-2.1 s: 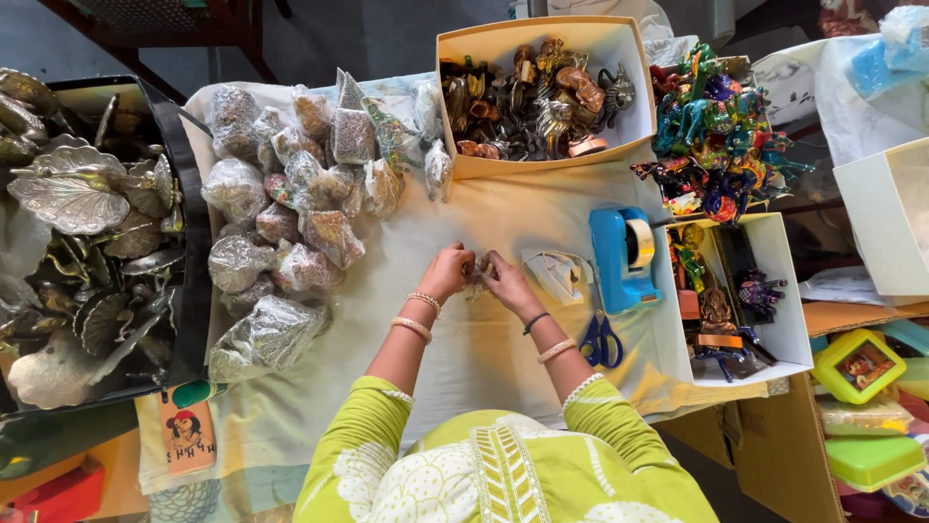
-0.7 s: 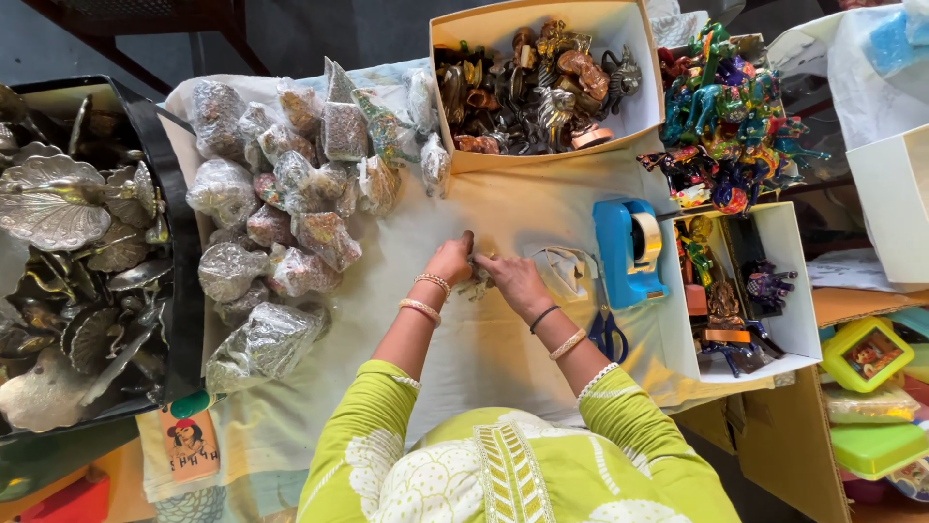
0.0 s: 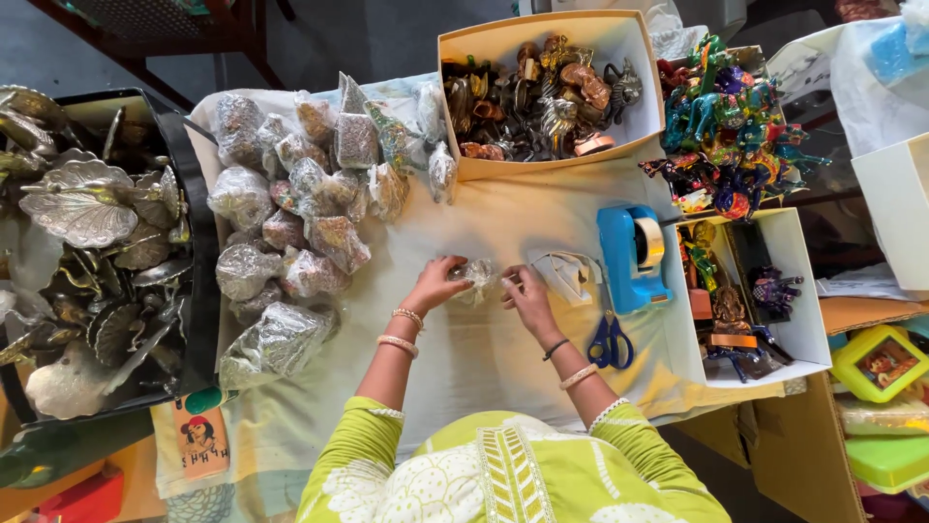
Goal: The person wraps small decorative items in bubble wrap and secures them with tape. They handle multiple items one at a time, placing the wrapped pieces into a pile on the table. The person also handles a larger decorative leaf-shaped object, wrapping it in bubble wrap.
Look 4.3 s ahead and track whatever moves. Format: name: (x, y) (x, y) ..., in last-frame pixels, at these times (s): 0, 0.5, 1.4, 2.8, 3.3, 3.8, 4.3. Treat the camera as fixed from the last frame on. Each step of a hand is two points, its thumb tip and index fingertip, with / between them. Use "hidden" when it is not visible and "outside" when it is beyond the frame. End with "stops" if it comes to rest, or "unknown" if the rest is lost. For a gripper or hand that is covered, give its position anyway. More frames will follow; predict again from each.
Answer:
right hand: (504, 280)/(505, 275) (483, 287)/(480, 281) (484, 281)/(490, 261) (488, 291)/(484, 279) (488, 275)/(484, 267) stops

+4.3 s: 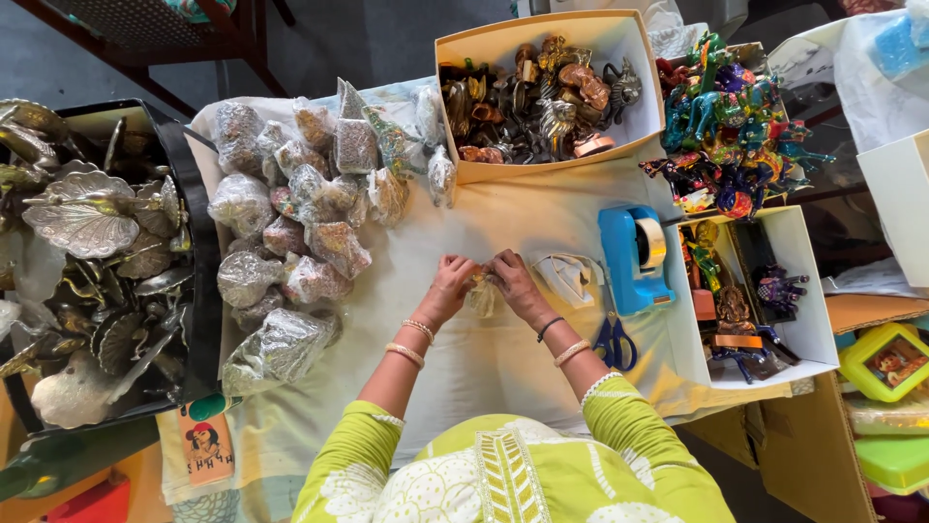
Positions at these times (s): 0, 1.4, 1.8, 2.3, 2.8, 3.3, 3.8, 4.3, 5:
small ornament in clear bubble wrap: (480, 288) (479, 286) (482, 290) (484, 299) (485, 307) (486, 309) (489, 305) (487, 309) (498, 281)
left hand: (471, 285)/(478, 271) (475, 265)/(472, 261) (476, 268)/(472, 266) (472, 284)/(478, 275) (472, 294)/(477, 274) (475, 296)/(475, 272) (478, 290)/(476, 263) (476, 289)/(475, 265) (489, 293)/(494, 269)
right hand: (488, 278)/(487, 269) (484, 254)/(486, 247) (499, 262)/(499, 244) (499, 277)/(501, 258) (481, 278)/(477, 274) (482, 280)/(481, 278) (485, 276)/(486, 270) (483, 293)/(488, 275) (500, 293)/(503, 267)

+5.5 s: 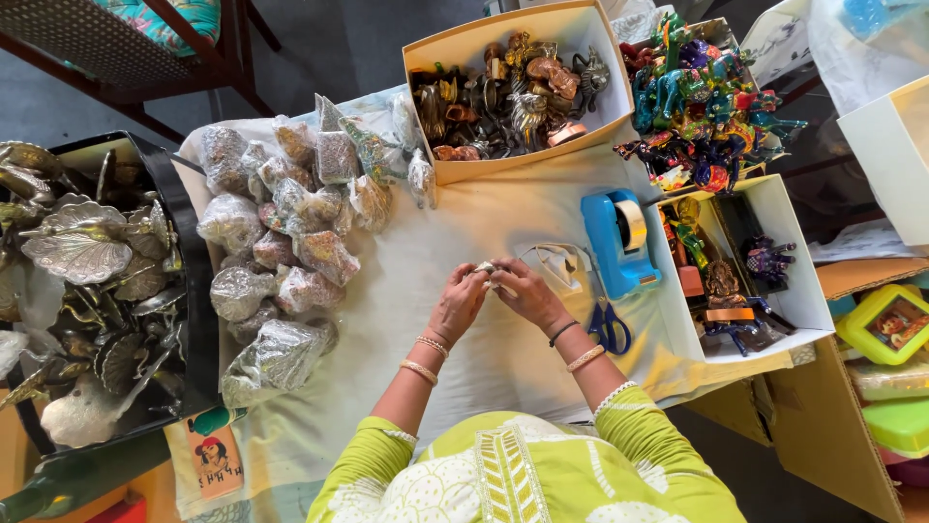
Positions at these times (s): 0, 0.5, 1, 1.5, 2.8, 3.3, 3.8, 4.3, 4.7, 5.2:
left hand: (484, 286)/(485, 271) (498, 290)/(502, 281) (486, 289)/(490, 282) (486, 289)/(490, 280) (493, 288)/(493, 284) (491, 289)/(493, 281) (493, 284)/(492, 273) (494, 290)/(495, 270) (491, 286)/(490, 273) (490, 287)/(488, 273)
right hand: (495, 288)/(491, 275) (505, 291)/(503, 272) (648, 268)/(652, 260) (636, 268)/(642, 269) (594, 309)/(594, 306) (499, 276)/(501, 277) (501, 276)/(504, 277) (499, 280)/(501, 275) (497, 288)/(494, 278) (502, 288)/(490, 274)

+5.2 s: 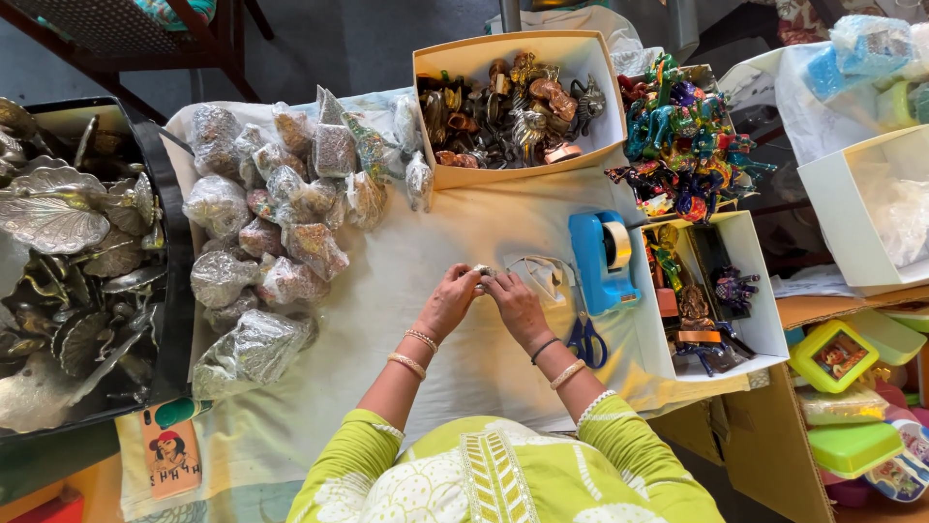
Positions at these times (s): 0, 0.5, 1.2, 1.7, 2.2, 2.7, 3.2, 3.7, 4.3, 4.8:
left hand: (482, 291)/(481, 276) (459, 308)/(473, 287) (461, 288)/(456, 276) (454, 287)/(448, 271) (456, 299)/(463, 282) (478, 292)/(480, 284) (463, 298)/(470, 276) (470, 296)/(474, 285) (465, 294)/(476, 286) (466, 288)/(477, 278)
right hand: (493, 293)/(483, 278) (489, 295)/(477, 283) (481, 302)/(469, 291) (468, 301)/(468, 286) (479, 297)/(474, 285) (484, 295)/(490, 271) (482, 298)/(482, 284) (476, 305)/(478, 282) (480, 302)/(477, 286) (480, 294)/(479, 277)

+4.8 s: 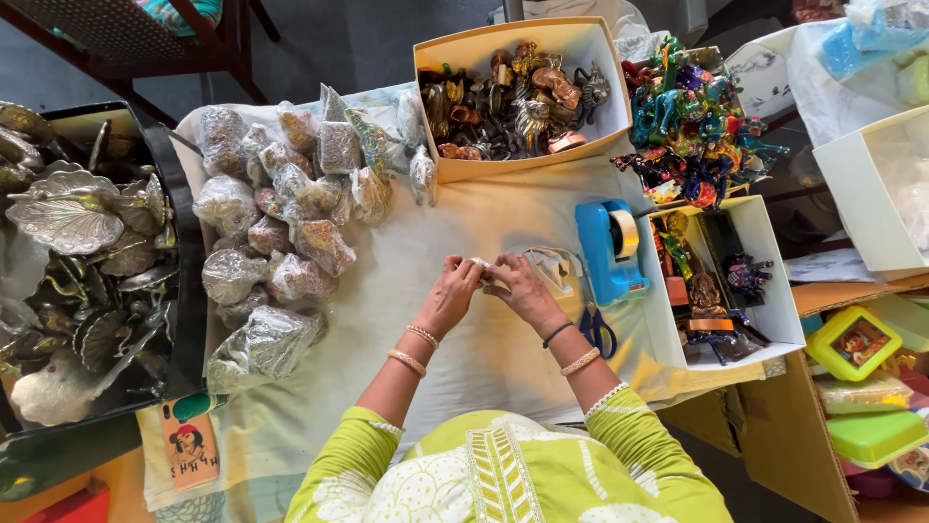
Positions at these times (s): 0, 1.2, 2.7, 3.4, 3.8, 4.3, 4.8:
small ornament in clear bubble wrap: (482, 270) (491, 277) (494, 278) stops
left hand: (471, 284)/(482, 273) (477, 286)/(496, 280) (483, 287)/(499, 283) (487, 287)/(499, 283) (487, 290)/(497, 285) (494, 294)/(500, 281) (493, 295)/(499, 281)
right hand: (486, 290)/(485, 272) (636, 272)/(647, 267) (636, 295)/(637, 294) (588, 307)/(590, 306) (503, 280)/(503, 281) (498, 284)/(505, 285) (498, 290)/(500, 278)

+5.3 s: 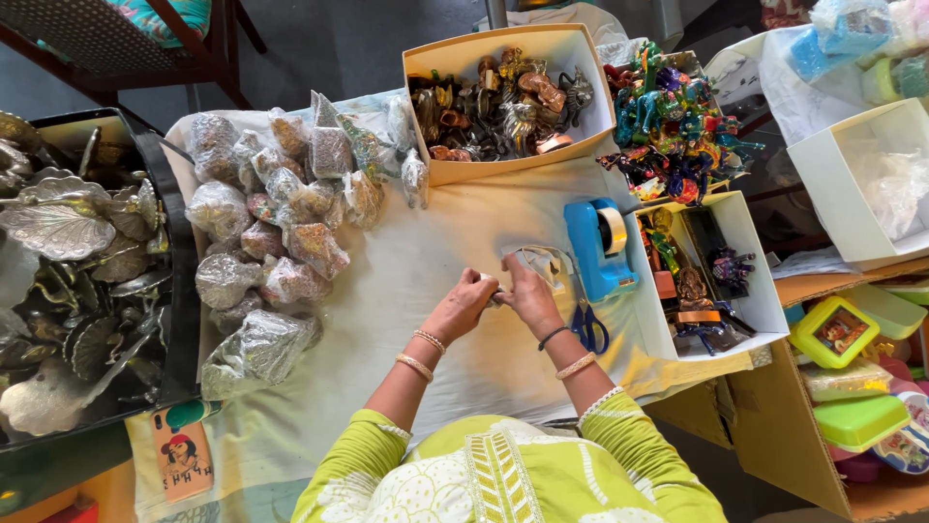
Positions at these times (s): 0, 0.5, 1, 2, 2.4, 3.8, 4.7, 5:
small ornament in clear bubble wrap: (492, 291) (487, 285) (483, 275) (468, 275) (465, 278) (405, 221) (357, 239) (346, 240)
left hand: (489, 300)/(495, 287) (483, 294)/(485, 279) (480, 287)/(484, 277) (457, 273)/(457, 268) (441, 279)/(444, 276) (383, 351)/(373, 328) stops
right hand: (496, 292)/(505, 268) (501, 304)/(491, 288) (495, 296)/(487, 282) (492, 271)/(491, 253) (482, 289)/(476, 267) (404, 229)/(411, 215) (366, 256)/(344, 237) (359, 252)/(339, 246)

